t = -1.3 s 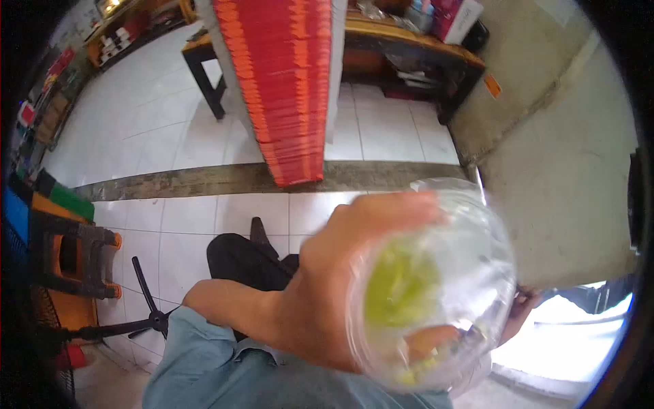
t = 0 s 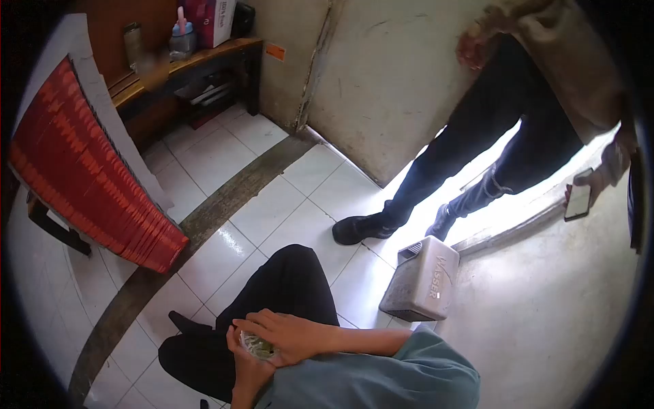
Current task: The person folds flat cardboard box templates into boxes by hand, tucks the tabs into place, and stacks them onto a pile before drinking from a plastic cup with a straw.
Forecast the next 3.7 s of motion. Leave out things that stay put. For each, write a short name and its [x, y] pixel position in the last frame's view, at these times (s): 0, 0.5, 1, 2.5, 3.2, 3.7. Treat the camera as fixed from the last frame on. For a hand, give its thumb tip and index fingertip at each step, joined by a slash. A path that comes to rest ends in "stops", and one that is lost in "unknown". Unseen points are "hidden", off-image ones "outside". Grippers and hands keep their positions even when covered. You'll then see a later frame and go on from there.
clear plastic cup with green drink: [257, 345] [275, 352] [311, 358] [187, 188] [189, 193] [189, 193]
left hand: [285, 352]/[236, 325] [277, 367]/[268, 362] [279, 363]/[267, 363] [214, 375]/[214, 365] [201, 373]/[179, 367] unknown
right hand: [271, 361]/[238, 321] [307, 379]/[277, 347] [328, 374]/[303, 344] [181, 195]/[187, 176] [266, 261]/[280, 254] outside/[179, 403]

